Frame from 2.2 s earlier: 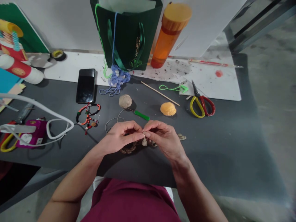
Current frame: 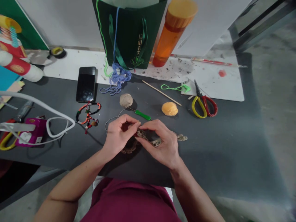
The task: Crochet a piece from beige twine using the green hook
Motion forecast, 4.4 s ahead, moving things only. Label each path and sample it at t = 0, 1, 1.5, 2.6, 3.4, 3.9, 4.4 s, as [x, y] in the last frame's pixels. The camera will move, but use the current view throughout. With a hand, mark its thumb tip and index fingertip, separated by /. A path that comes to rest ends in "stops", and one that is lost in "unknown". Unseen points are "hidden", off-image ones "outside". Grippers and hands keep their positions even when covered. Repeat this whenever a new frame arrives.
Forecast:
left hand: [142, 124]/[138, 126] [145, 122]/[138, 126] [146, 123]/[139, 127] [146, 131]/[143, 133] [143, 131]/[143, 134] [146, 132]/[143, 134] [147, 131]/[140, 132]
right hand: [136, 134]/[138, 133] [142, 129]/[144, 127] [144, 125]/[146, 129] [145, 130]/[141, 132] [143, 130]/[141, 126] [143, 130]/[146, 134] [143, 135]/[146, 132]

